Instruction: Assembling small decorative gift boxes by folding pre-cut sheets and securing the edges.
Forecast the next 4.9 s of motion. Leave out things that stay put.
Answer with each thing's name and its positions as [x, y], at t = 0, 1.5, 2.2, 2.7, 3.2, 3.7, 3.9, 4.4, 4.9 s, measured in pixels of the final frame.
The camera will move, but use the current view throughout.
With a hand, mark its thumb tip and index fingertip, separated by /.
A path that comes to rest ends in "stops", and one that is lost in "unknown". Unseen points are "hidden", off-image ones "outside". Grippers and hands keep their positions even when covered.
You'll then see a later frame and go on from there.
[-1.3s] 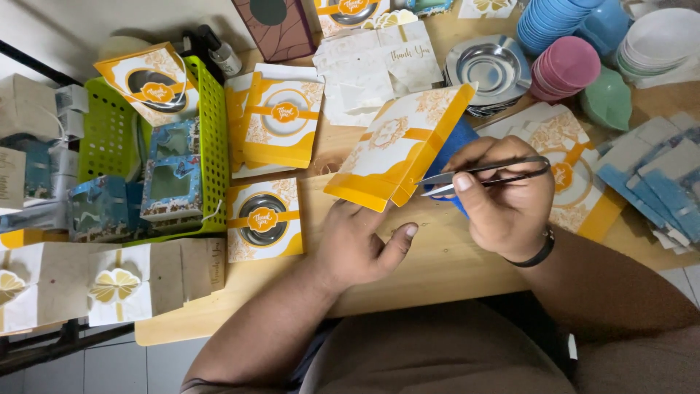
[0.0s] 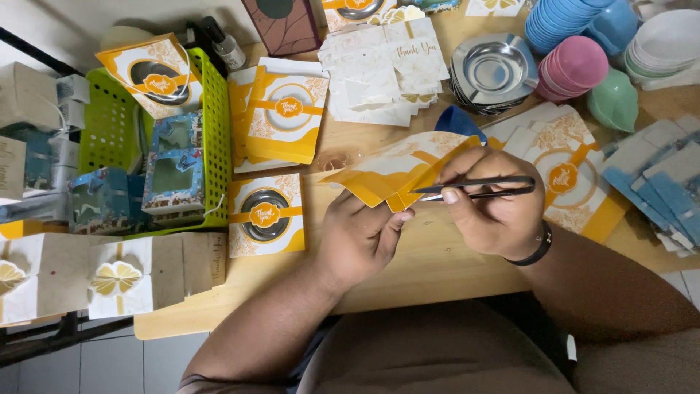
orange and white thank-you gift box: [399, 170] [360, 157] [369, 162] [388, 127] [368, 111] [374, 145] [397, 150] [392, 166] [397, 180]
black thread snips: [475, 188] hidden [398, 202] [398, 202] [398, 202] [398, 202] [398, 202] hidden hidden
left hand: [402, 204]/[409, 210] [300, 149]/[301, 154] [313, 154]/[310, 158] [321, 158]/[291, 129] [348, 158]/[325, 119] [327, 152]/[317, 108] [323, 150]/[324, 125] [354, 169]/[322, 135] [352, 173]/[345, 151]
right hand: [444, 186]/[472, 198] [415, 177]/[412, 159] [426, 136]/[412, 139] [450, 130]/[445, 122] [434, 145]/[432, 129] [447, 157]/[414, 127] [428, 153]/[419, 129] [433, 158]/[458, 95] [450, 148]/[436, 132]

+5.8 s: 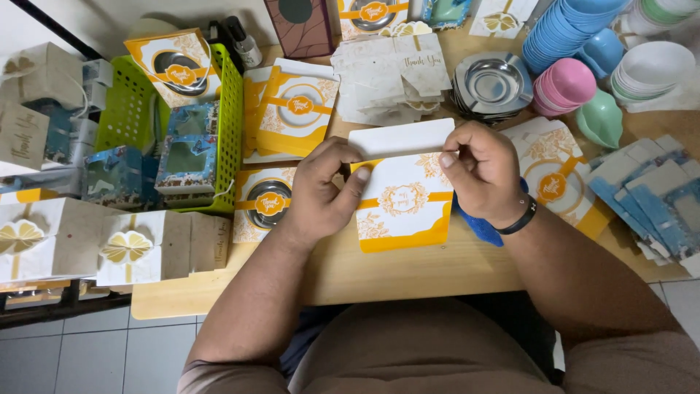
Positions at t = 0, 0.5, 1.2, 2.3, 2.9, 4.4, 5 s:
orange and white thank-you gift box: [402, 189] [388, 198] [397, 221] [396, 201] [404, 197] [404, 171] [405, 173]
left hand: [366, 164]/[364, 167] [357, 154]/[358, 135] [378, 176]/[391, 161] [371, 163]/[373, 137] [378, 168]/[381, 153] [428, 208]/[353, 125] [421, 203]/[361, 139]
right hand: [443, 151]/[447, 158] [424, 170]/[422, 131] [421, 168]/[413, 167] [434, 149]/[430, 151] [435, 151]/[419, 141] [438, 156]/[421, 137] [444, 164]/[428, 145]

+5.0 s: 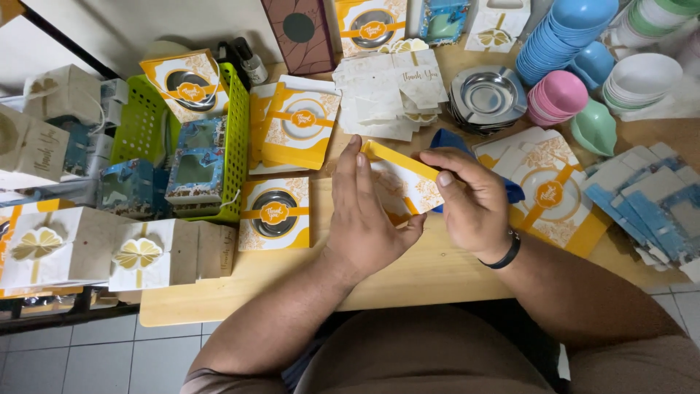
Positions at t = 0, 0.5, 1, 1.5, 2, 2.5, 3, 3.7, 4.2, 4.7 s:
orange and white thank-you gift box: [402, 183] [407, 183] [404, 183] [401, 183] [392, 177] [401, 195] [399, 204] [420, 149] [382, 128] [403, 137]
left hand: [420, 211]/[359, 151] [431, 218]/[388, 159] [425, 218]/[391, 166] [424, 217]/[389, 163] [419, 204]/[365, 141] [357, 174]/[362, 145] [359, 172]/[371, 159] [332, 163]/[316, 131] [353, 165]/[327, 117] [370, 179]/[337, 118]
right hand: [441, 173]/[425, 156] [441, 176]/[427, 153] [435, 173]/[418, 160] [425, 178]/[411, 167] [413, 187]/[397, 155] [436, 166]/[417, 150] [428, 169]/[412, 153] [447, 160]/[453, 134] [445, 162]/[450, 112] [446, 149]/[466, 89]

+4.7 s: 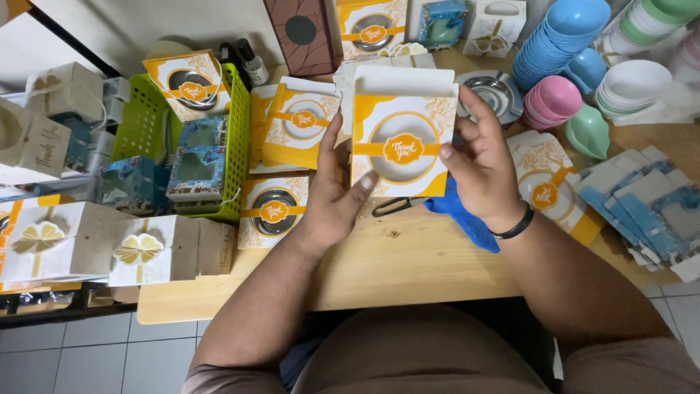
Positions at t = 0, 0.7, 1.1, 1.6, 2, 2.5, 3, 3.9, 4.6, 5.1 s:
orange and white thank-you gift box: [402, 137] [403, 141] [400, 153] [395, 173] [392, 177] [405, 197] [404, 206] [404, 206] [404, 208] [393, 205]
left hand: [370, 177]/[338, 117] [396, 199]/[361, 122] [371, 172]/[347, 118] [365, 168]/[363, 138] [360, 166]/[343, 136] [374, 177]/[366, 166] [376, 181]/[361, 189] [348, 167]/[354, 187] [365, 181]/[375, 184] [360, 167]/[367, 155]
right hand: [444, 149]/[465, 91] [445, 148]/[452, 95] [438, 161]/[447, 97] [436, 156]/[430, 123] [438, 152]/[427, 140] [445, 149]/[450, 173] [439, 160]/[452, 185] [466, 171]/[448, 175] [425, 189]/[433, 176] [415, 189]/[411, 172]

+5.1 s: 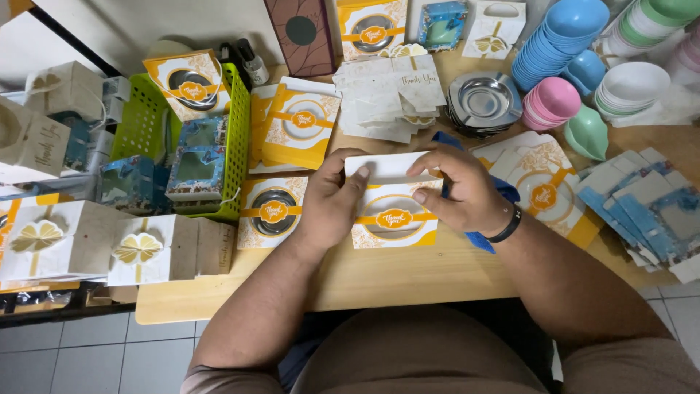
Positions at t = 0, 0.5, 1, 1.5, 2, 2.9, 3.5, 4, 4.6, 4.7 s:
orange and white thank-you gift box: [394, 206] [399, 216] [403, 221] [394, 209] [395, 202] [401, 201] [407, 194] [390, 186] stops
left hand: [361, 167]/[368, 155] [369, 177]/[380, 168] [379, 184]/[386, 174] [377, 184]/[380, 177] [375, 180]/[374, 175] [366, 181]/[372, 169] [373, 178]/[360, 161] [356, 165]/[357, 155] [361, 170]/[361, 160] [363, 170]/[364, 162]
right hand: [415, 189]/[411, 172] [424, 174]/[420, 169] [425, 176]/[414, 182] [420, 177]/[417, 178] [427, 179]/[424, 181] [426, 172]/[425, 175] [434, 158]/[432, 157] [434, 165]/[430, 139] [444, 155]/[437, 149] [447, 151]/[435, 152]

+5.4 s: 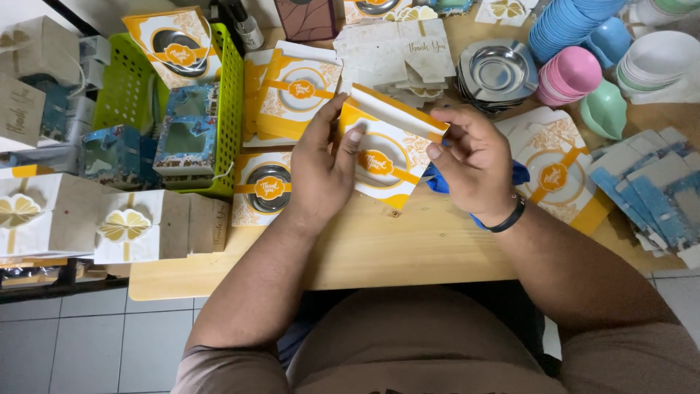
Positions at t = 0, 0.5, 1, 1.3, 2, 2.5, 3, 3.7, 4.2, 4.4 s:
orange and white thank-you gift box: [385, 150] [382, 121] [371, 129] [378, 144] [359, 161] stops
blue cleaning cloth: [465, 188] [465, 188] [465, 188] [465, 188] [465, 188] [465, 188] [442, 190] [474, 158] [406, 167] [384, 166]
round steel ashtray: [499, 71] [499, 71] [499, 71] [499, 71] [506, 57] [400, 111] [354, 137] [357, 141] [380, 166] [372, 135]
left hand: [355, 122]/[342, 92] [353, 130]/[327, 84] [340, 126]/[319, 77] [349, 139]/[331, 96] [371, 149]/[353, 104] [372, 181]/[378, 110] [362, 163]/[352, 101] [347, 151]/[384, 109] [375, 166]/[400, 147] [369, 164]/[375, 109]
right hand: [433, 147]/[436, 118] [455, 107]/[460, 92] [411, 188]/[409, 190] [463, 111]/[464, 91] [520, 69]/[514, 55] [454, 133]/[445, 126] [423, 146]/[421, 125] [512, 116]/[491, 100] [444, 163]/[437, 128] [397, 200]/[378, 156]

